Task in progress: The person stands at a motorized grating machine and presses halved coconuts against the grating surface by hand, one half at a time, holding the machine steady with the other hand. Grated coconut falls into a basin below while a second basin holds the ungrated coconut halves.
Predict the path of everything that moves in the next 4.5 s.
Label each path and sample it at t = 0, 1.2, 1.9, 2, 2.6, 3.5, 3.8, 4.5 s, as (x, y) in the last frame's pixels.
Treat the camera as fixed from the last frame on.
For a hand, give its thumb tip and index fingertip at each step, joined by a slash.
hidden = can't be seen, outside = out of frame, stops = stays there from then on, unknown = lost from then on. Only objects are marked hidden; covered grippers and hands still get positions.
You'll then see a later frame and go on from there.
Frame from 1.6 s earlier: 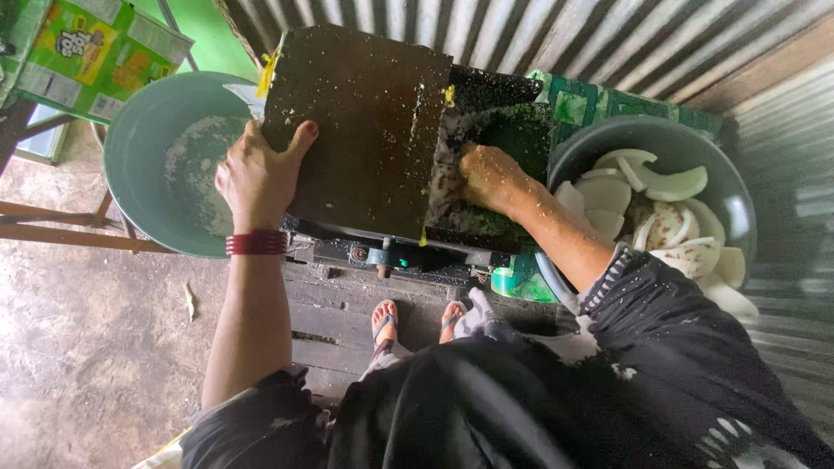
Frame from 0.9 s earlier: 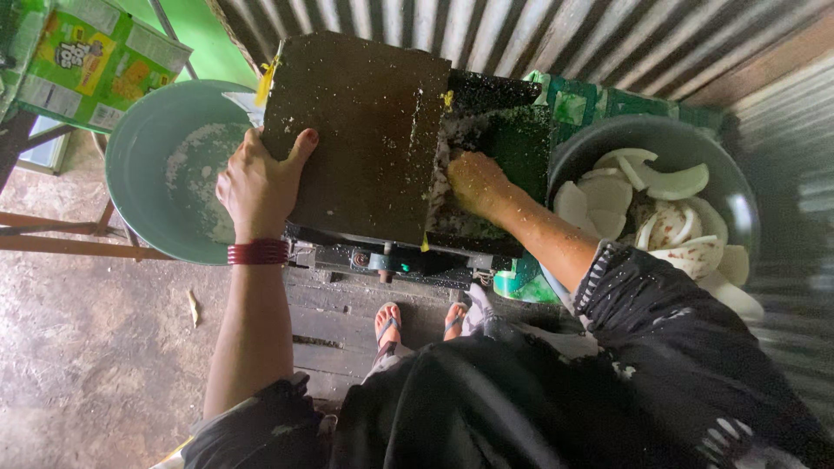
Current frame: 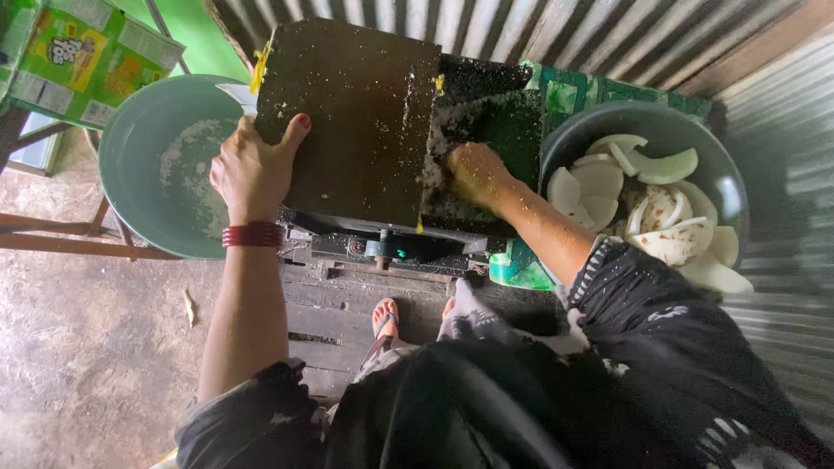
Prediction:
brown-speckled peeled coconut half: (597, 181) (595, 187) (592, 160) (565, 140) (452, 170) (460, 155) (457, 161) (448, 155)
right hand: (457, 179)/(460, 175) (557, 147)/(556, 137) (599, 171)/(596, 154) (581, 160)/(574, 129) (464, 199)/(464, 146) (464, 185)/(467, 128) (462, 186)/(460, 138) (461, 176)/(456, 148)

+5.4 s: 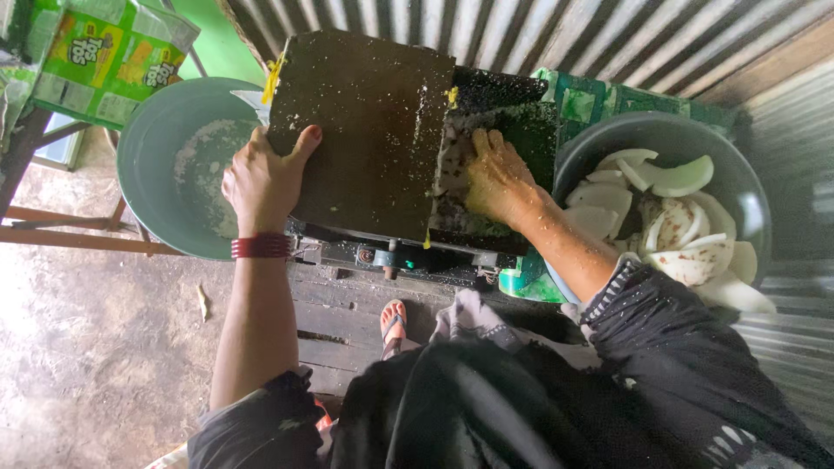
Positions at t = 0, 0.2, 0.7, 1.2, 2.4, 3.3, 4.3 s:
brown-speckled peeled coconut half: (457, 163) (457, 165) (459, 171) (457, 176) (455, 178) (464, 161) (455, 194)
right hand: (480, 190)/(484, 181) (470, 186)/(475, 167) (494, 180)/(495, 171) (480, 184)/(476, 179) (477, 186)/(477, 184) (467, 155)/(464, 134) (480, 196)/(475, 184)

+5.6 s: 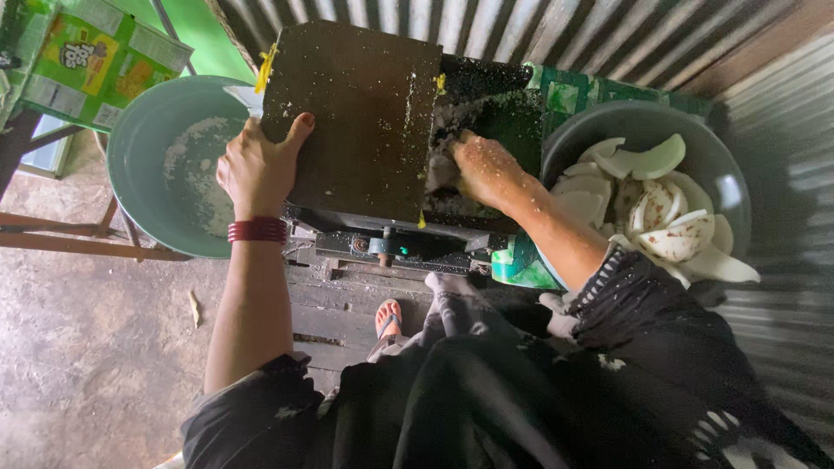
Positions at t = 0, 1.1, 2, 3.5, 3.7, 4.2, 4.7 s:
round white coconut piece: (581, 199) (581, 199) (581, 199) (591, 204) (611, 191) (699, 170) (564, 127)
left hand: (311, 117)/(265, 126) (313, 117)/(262, 129) (315, 118)/(264, 131) (310, 116)/(257, 125) (301, 119)/(265, 120) outside (31, 327)/(20, 336)
right hand: (468, 179)/(461, 162) (446, 183)/(450, 170) (448, 177)/(456, 173) (595, 199)/(593, 187) (631, 183)/(629, 167) (698, 177)/(711, 149) (588, 132)/(584, 100)

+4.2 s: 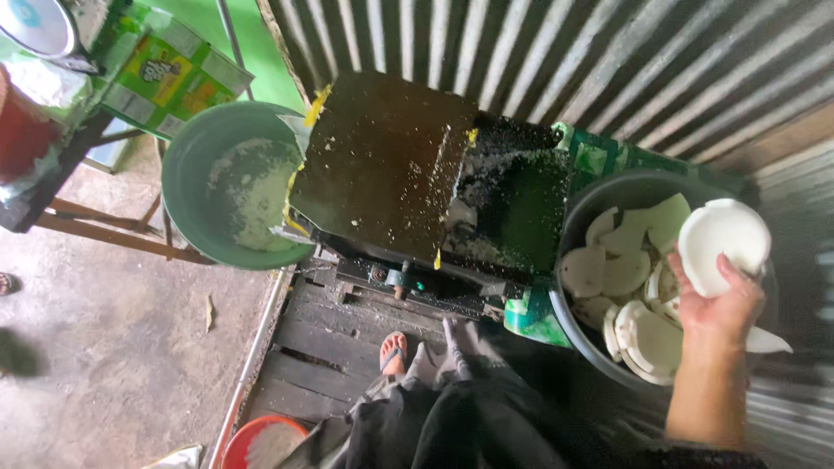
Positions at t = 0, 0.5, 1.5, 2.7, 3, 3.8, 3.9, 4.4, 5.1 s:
round white coconut piece: (723, 246) (588, 191) (475, 189) (471, 202) (469, 202) (471, 196) (470, 198) (466, 204) (473, 197)
left hand: (35, 297)/(17, 309) (66, 308)/(54, 315) (345, 156)/(299, 138) (349, 157)/(296, 138) (346, 155)/(300, 140) (350, 155)/(306, 143) (349, 158)/(307, 148) (348, 157)/(305, 147) (349, 155)/(308, 163)
right hand: (722, 253)/(737, 228) (610, 197)/(609, 166) (479, 212)/(479, 165) (490, 215)/(481, 189) (486, 216)/(485, 193) (491, 207)/(493, 208) (489, 208)/(492, 209) (475, 212)/(479, 212) (495, 211)/(498, 207)

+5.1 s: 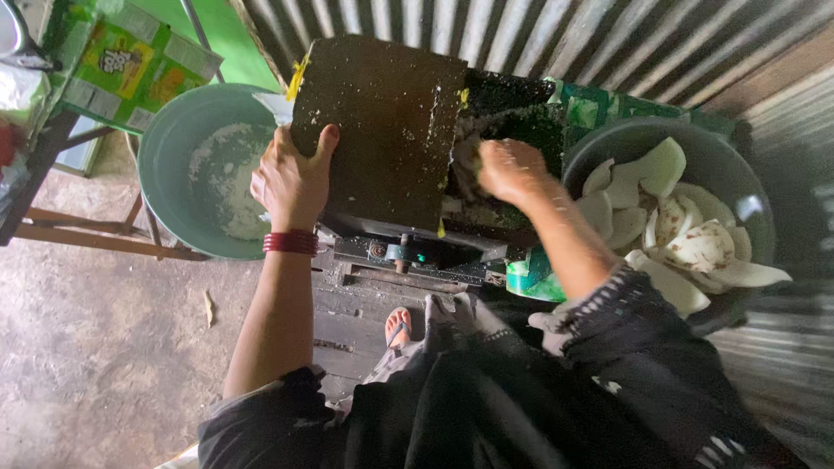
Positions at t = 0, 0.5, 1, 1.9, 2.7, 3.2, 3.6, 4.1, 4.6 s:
round white coconut piece: (468, 162) (471, 177) (461, 180) (462, 183) (456, 186) hidden hidden hidden hidden
curved white coconut pieces: (654, 169) (654, 169) (654, 169) (654, 169) (654, 169) (654, 169) (657, 161) (675, 144) (499, 154)
right hand: (490, 175)/(493, 171) (506, 181)/(498, 171) (484, 189)/(485, 183) (489, 179)/(490, 177) (477, 190)/(477, 190) (454, 184)/(448, 173) (669, 137)/(668, 133) (711, 145)/(733, 120) (512, 179)/(491, 159)

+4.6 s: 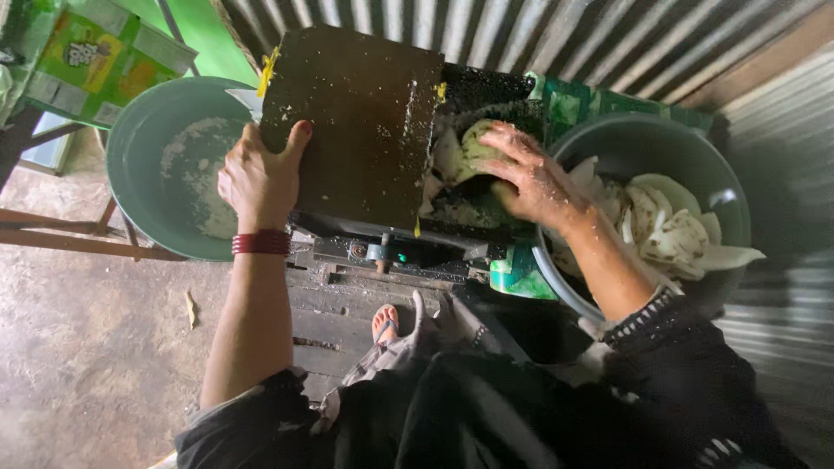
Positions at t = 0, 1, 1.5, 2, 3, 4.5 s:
curved white coconut pieces: (478, 151) (466, 159) (457, 196) (454, 183) (457, 165) (451, 169)
right hand: (492, 177)/(471, 157) (461, 185)/(469, 139) (456, 220)/(444, 170) (458, 211)/(462, 154) (453, 201)/(459, 139) (475, 181)/(482, 167)

